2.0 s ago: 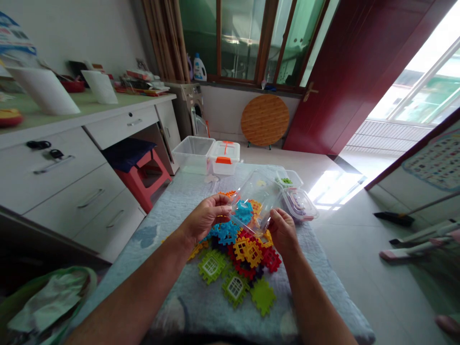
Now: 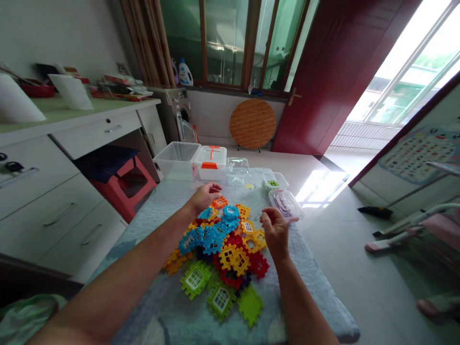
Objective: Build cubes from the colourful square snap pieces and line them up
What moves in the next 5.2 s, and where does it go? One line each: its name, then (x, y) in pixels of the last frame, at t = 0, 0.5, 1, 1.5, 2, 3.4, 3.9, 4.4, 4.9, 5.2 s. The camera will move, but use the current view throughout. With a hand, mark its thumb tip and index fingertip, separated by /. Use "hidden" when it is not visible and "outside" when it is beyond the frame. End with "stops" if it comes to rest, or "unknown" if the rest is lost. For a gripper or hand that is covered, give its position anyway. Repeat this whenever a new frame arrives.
pinkish translucent box: (285, 208) (285, 208) (280, 209) (253, 213) (232, 222) (226, 217) (214, 215) (215, 217) (199, 210) (203, 218)
clear lid with handle: (286, 202) (286, 202) (281, 203) (254, 207) (232, 217) (229, 211) (229, 214) (231, 219) (249, 211) (243, 215)
bunch of purple snap pieces: (285, 205) (284, 206) (279, 207) (251, 210) (229, 220) (221, 218) (207, 217) (209, 219) (190, 211) (199, 222)
left hand: (223, 196)/(221, 190) (201, 215)/(200, 210) (210, 217)/(210, 211) (233, 212)/(230, 195) (218, 204)/(218, 206) (216, 230)/(208, 192) (216, 232)/(215, 199) (217, 234)/(218, 201) (194, 207)/(195, 185) (209, 217)/(208, 188)
right hand: (265, 213)/(264, 213) (288, 209)/(303, 207) (289, 211)/(298, 209) (271, 218)/(275, 206) (250, 216)/(249, 216) (252, 214)/(246, 213) (236, 229)/(236, 226) (246, 218)/(243, 217) (256, 210)/(255, 216) (252, 212)/(250, 219)

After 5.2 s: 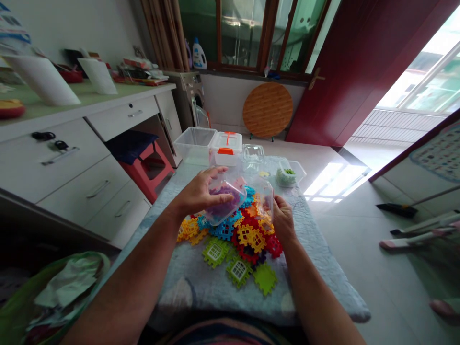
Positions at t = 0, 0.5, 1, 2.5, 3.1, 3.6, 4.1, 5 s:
pinkish translucent box: (224, 198) (219, 182) (232, 194) (226, 194) (230, 192) (213, 186) (202, 182) (202, 182)
clear lid with handle: (260, 199) (257, 190) (245, 192) (227, 188) (230, 187) (213, 181) (202, 177) (202, 178)
small open clear tub: (290, 173) (290, 173) (290, 173) (290, 173) (290, 173) (290, 173) (282, 174) (253, 190)
bunch of green snap pieces: (287, 173) (287, 173) (287, 173) (287, 173) (287, 173) (287, 173) (282, 176) (248, 202)
left hand: (230, 197)/(228, 171) (208, 177)/(206, 158) (225, 202)/(226, 175) (206, 193)/(214, 173) (213, 193)/(213, 175) (192, 183)/(190, 171) (182, 180)/(184, 178) (183, 181)/(184, 180)
right hand: (269, 197)/(267, 203) (271, 196)/(266, 202) (257, 193)/(251, 197) (257, 200)/(267, 176) (248, 201)/(256, 182) (269, 183)/(273, 174) (281, 183)/(280, 184) (265, 213)/(264, 222)

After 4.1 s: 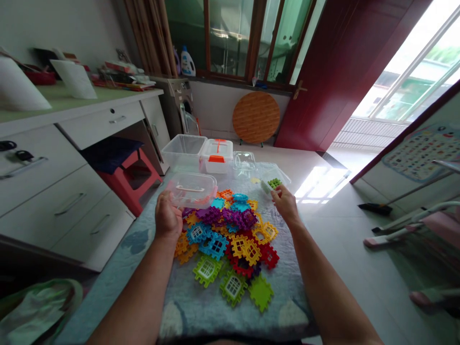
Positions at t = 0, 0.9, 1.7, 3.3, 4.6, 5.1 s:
pinkish translucent box: (193, 193) (193, 193) (193, 192) (248, 184) (265, 168) (262, 165)
clear lid with handle: (193, 187) (193, 188) (193, 188) (249, 179) (266, 163) (263, 161)
small open clear tub: (274, 181) (245, 200) (259, 194) (276, 187) stops
bunch of green snap pieces: (274, 183) (242, 210) (241, 223) stops
left hand: (171, 191)/(173, 189) (172, 192)/(173, 191) (173, 192)/(173, 192) (236, 171)/(240, 173) (217, 195)/(216, 188) (217, 196)/(215, 187)
right hand: (273, 190)/(272, 191) (259, 223)/(258, 231) (264, 215)/(261, 222) (253, 200)/(261, 172) (264, 178)/(269, 169) (264, 172)/(267, 165)

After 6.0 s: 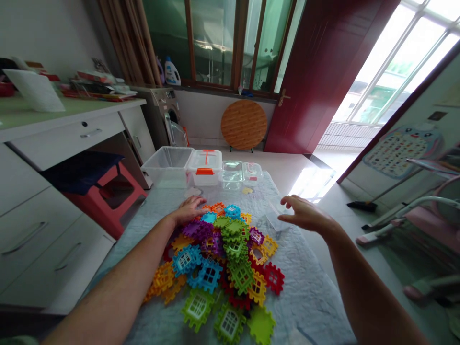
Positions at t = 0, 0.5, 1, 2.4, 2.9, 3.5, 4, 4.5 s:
small open clear tub: (279, 217) (278, 192) (272, 188) stops
pile of colourful snap pieces: (218, 265) (218, 265) (218, 265) (217, 264) (216, 265) (216, 253) (212, 248) (210, 253)
left hand: (207, 211)/(205, 202) (208, 211)/(205, 202) (208, 211)/(205, 202) (206, 240)/(208, 227) outside/(194, 267) (219, 299)/(218, 254) (212, 243)/(206, 222) (186, 230)/(178, 212)
right hand: (281, 216)/(280, 206) (272, 198)/(269, 196) (267, 193)/(265, 191) (223, 225)/(212, 218) (248, 308)/(239, 242) (241, 287)/(229, 245) (225, 237)/(217, 222) (221, 207)/(228, 198)

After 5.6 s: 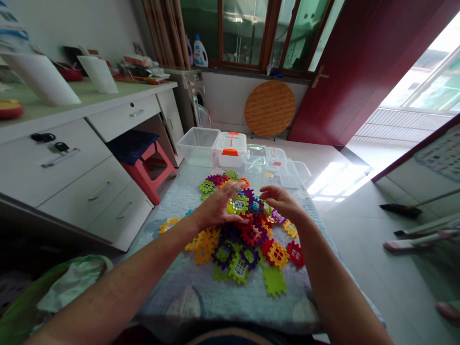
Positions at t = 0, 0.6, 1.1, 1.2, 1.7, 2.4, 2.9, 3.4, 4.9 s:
pile of colourful snap pieces: (237, 228) (237, 226) (236, 225) (236, 225) (231, 224) (229, 225) (236, 224) (232, 220) (225, 223)
left hand: (246, 220)/(247, 184) (236, 184)/(230, 176) (234, 193)/(238, 185) (232, 194)/(237, 189) (236, 305)/(245, 251) (239, 262)/(246, 238) (239, 241)/(245, 231) (236, 265)/(237, 222) (200, 269)/(192, 222)
right hand: (265, 201)/(258, 193) (262, 238)/(270, 201) (257, 219)/(254, 194) (254, 213)/(253, 192) (236, 180)/(235, 174) (238, 199)/(232, 194) (276, 222)/(268, 206) (269, 285)/(276, 232) (232, 226)/(237, 191)

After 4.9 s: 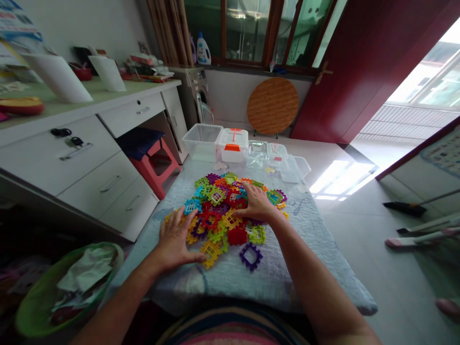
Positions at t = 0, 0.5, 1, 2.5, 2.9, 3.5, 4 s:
pile of colourful snap pieces: (226, 213) (237, 208) (236, 211) (232, 212) (228, 216) (225, 225) (227, 222)
left hand: (204, 254)/(196, 211) (235, 240)/(218, 202) (234, 241)/(213, 203) (237, 238)/(229, 199) (220, 174)/(219, 173) (220, 188)/(217, 186) (189, 209)/(187, 202)
right hand: (233, 215)/(238, 183) (231, 202)/(228, 176) (240, 205)/(235, 187) (245, 181)/(246, 176) (223, 180)/(231, 172) (221, 194)/(219, 183) (269, 206)/(264, 195)

